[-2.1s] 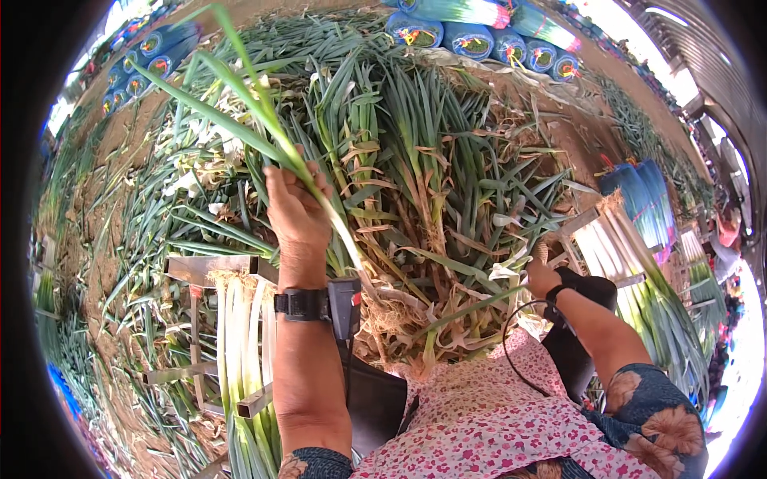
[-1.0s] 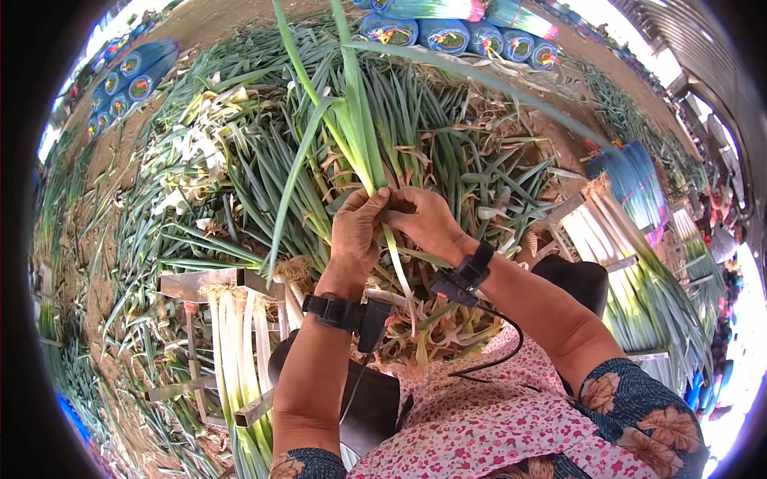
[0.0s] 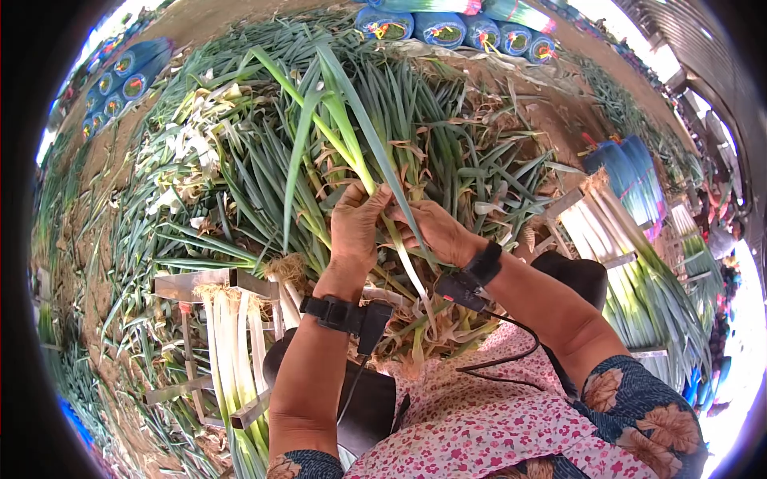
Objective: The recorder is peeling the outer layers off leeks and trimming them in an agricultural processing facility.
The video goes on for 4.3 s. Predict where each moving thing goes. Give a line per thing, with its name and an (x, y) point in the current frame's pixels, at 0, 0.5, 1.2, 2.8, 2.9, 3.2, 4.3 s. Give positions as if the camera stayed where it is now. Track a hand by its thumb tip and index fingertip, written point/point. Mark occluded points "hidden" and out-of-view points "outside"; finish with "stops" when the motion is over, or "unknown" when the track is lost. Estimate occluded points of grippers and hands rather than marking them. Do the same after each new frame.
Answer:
thin leek with a slender white stalk: (378, 201) (365, 200) (333, 197) (375, 195) (375, 195) (358, 191) (337, 183)
left hand: (381, 184)/(384, 185) (373, 184)/(372, 186) (329, 170)/(331, 174) (370, 176)/(370, 176) (370, 176)/(370, 177) (348, 169)/(349, 176) (325, 155)/(321, 163)
right hand: (391, 210)/(384, 220) (386, 221)/(386, 225) (484, 332)/(488, 330) (399, 227)/(401, 210) (400, 226)/(400, 209) (409, 220)/(411, 216) (401, 221)/(399, 192)

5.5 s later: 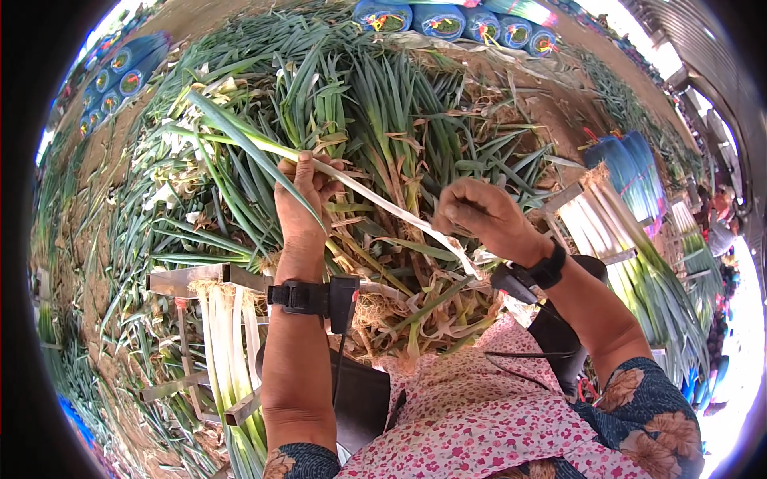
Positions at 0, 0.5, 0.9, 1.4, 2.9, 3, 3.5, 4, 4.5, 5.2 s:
thin leek with a slender white stalk: (328, 170) (300, 173) (281, 178) (289, 175) (282, 193) (284, 198) (249, 247) (263, 201) (445, 164) (468, 195)
left hand: (306, 151)/(316, 157) (264, 155)/(269, 156) (227, 159)/(238, 157) (236, 154)/(250, 149) (223, 170)/(237, 158) (226, 173)/(239, 162) (197, 196)/(204, 189) (206, 110)/(212, 100) (410, 112)/(445, 132) (461, 173)/(472, 180)
right hand: (454, 207)/(450, 213) (495, 294)/(500, 291) (499, 284)/(497, 271) (416, 233)/(413, 220) (447, 278)/(444, 275) (453, 281)/(452, 276) (502, 312)/(500, 288) (575, 255)/(569, 238) (487, 210)/(466, 213) (477, 204)/(468, 224)

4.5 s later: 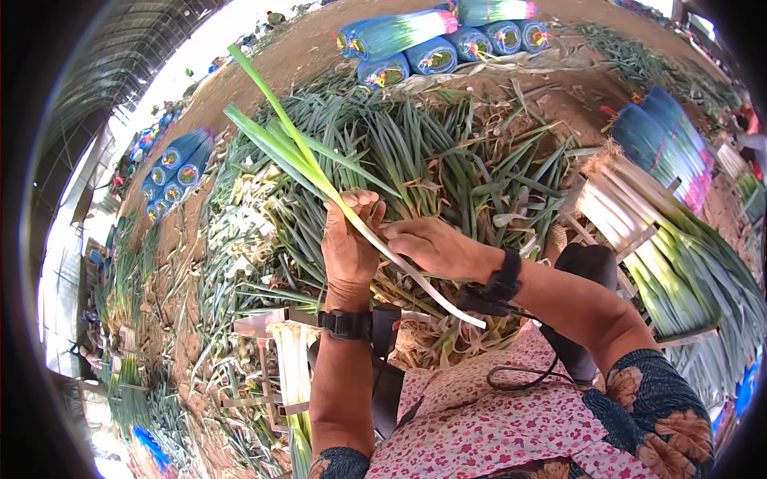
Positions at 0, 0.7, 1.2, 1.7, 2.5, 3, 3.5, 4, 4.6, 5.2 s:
thin leek with a slender white stalk: (357, 223) (404, 232) (496, 250) (452, 317) (410, 332) (384, 325) (377, 309) (377, 309) (407, 351) hidden
leek with a folded leaf and brownish stalk: hidden hidden hidden hidden (414, 237) (403, 240) (403, 251) (431, 221) (484, 249) (449, 238)
left hand: (324, 202)/(349, 205) (384, 221)/(401, 222) (449, 257)/(442, 243) (447, 322)/(450, 312) (413, 282)/(407, 269) (380, 278)/(377, 268) (367, 277)/(363, 268) (357, 292)/(360, 277) (386, 388)/(389, 377) (396, 378)/(398, 383)
right hand: (396, 243)/(394, 247) (421, 236)/(422, 252) (528, 191)/(529, 199) (553, 177)/(511, 176) (458, 241)/(453, 247) (404, 262)/(407, 257) (408, 275)/(409, 274) (501, 249)/(496, 242) (567, 283)/(568, 290) (491, 284)/(493, 293)

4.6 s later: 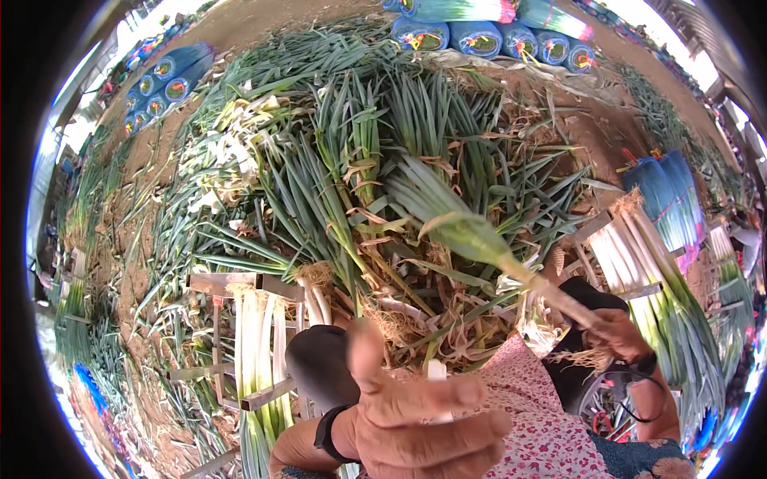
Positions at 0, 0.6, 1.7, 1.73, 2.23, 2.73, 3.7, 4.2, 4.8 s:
thin leek with a slender white stalk: (439, 381) hidden (498, 366) (498, 366) (498, 366) (498, 366) (441, 359) hidden hidden
leek with a folded leaf and brownish stalk: (508, 262) (461, 234) (364, 214) (353, 211) (358, 220) stops
bunch of unpeeled leeks: (429, 162) (429, 162) (429, 162) (429, 162) (420, 163) (446, 182) (481, 190) stops
thick leek with long green leaves: hidden hidden hidden hidden hidden (425, 187) (407, 176) (466, 234) (338, 210)
left hand: (482, 465)/(491, 455) (493, 452)/(499, 459) (382, 241)/(380, 239) (378, 237)/(376, 235) (364, 226)/(355, 220) (373, 223)/(373, 218) (401, 257)/(399, 236) (424, 353)/(417, 336) (359, 191)/(373, 192)
right hand: (591, 325)/(585, 330) (503, 299)/(499, 308) (434, 256)/(440, 254) (433, 252)/(443, 248) (439, 252)/(448, 243) (490, 243)/(494, 239) (427, 220)/(433, 218) (481, 279)/(475, 273) (429, 285)/(421, 254)

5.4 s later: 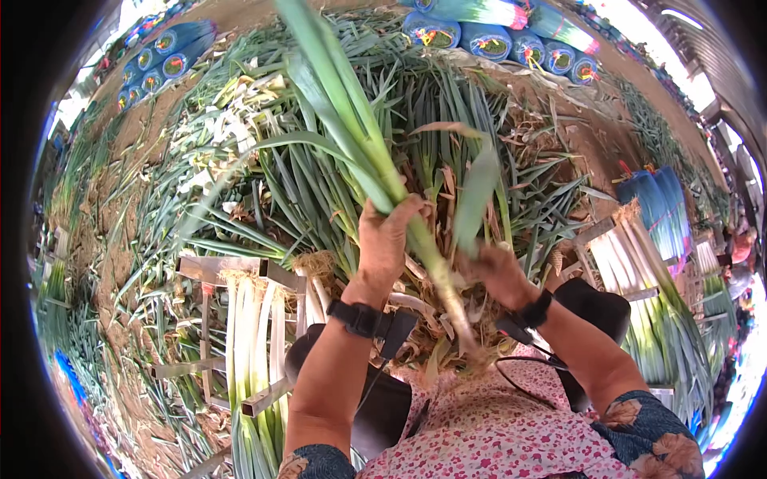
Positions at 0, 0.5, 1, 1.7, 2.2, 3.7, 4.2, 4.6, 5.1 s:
thick leek with long green leaves: (395, 194) (390, 179) (413, 174) (404, 172) (377, 185) (350, 186) (343, 188) (334, 181) (324, 181)
left hand: (416, 199)/(407, 184) (357, 173)/(381, 165) (404, 182)/(405, 178) (375, 170)/(381, 160) (373, 175)/(378, 178) (361, 168)/(357, 170) (356, 167)/(341, 167) (338, 166)/(337, 156) (330, 168)/(332, 156)
right hand: (460, 268)/(455, 263) (426, 242)/(432, 207) (440, 221)/(434, 211) (421, 251)/(420, 230) (405, 260)/(409, 242) (414, 266)/(420, 248) (403, 274)/(403, 257) (410, 251)/(406, 239) (453, 279)/(450, 276)

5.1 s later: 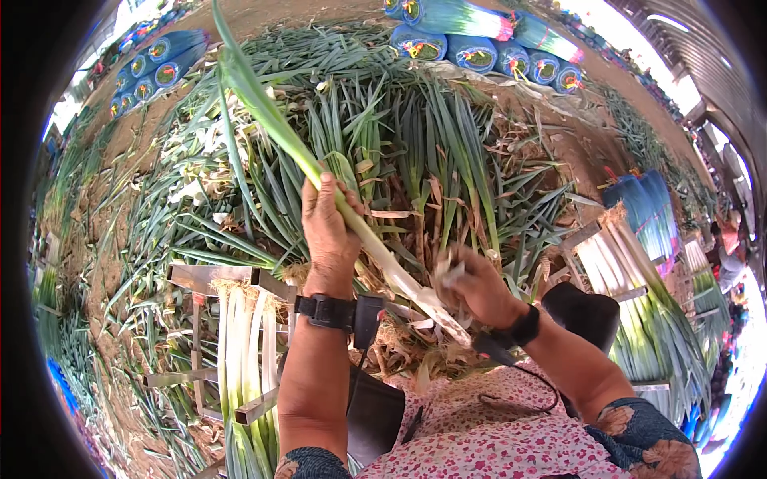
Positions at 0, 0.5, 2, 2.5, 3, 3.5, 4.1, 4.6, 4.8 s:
thick leek with long green leaves: (324, 183) (310, 174) (298, 190) (259, 190) (295, 188) (265, 195) (294, 201) stops
left hand: (325, 174)/(327, 163) (304, 165)/(310, 150) (268, 172)/(310, 167) (225, 179)/(259, 172) (249, 170)/(294, 170) (224, 182)/(273, 176) (264, 167)/(296, 163) (281, 165)/(307, 162) (280, 166)/(305, 163)
right hand: (445, 282)/(442, 280) (438, 288)/(437, 275) (448, 293)/(444, 285) (518, 349)/(519, 335) (408, 275)/(397, 277) (536, 321)/(535, 314) (442, 314)/(436, 301) (439, 314)/(434, 304) (440, 307)/(437, 303)

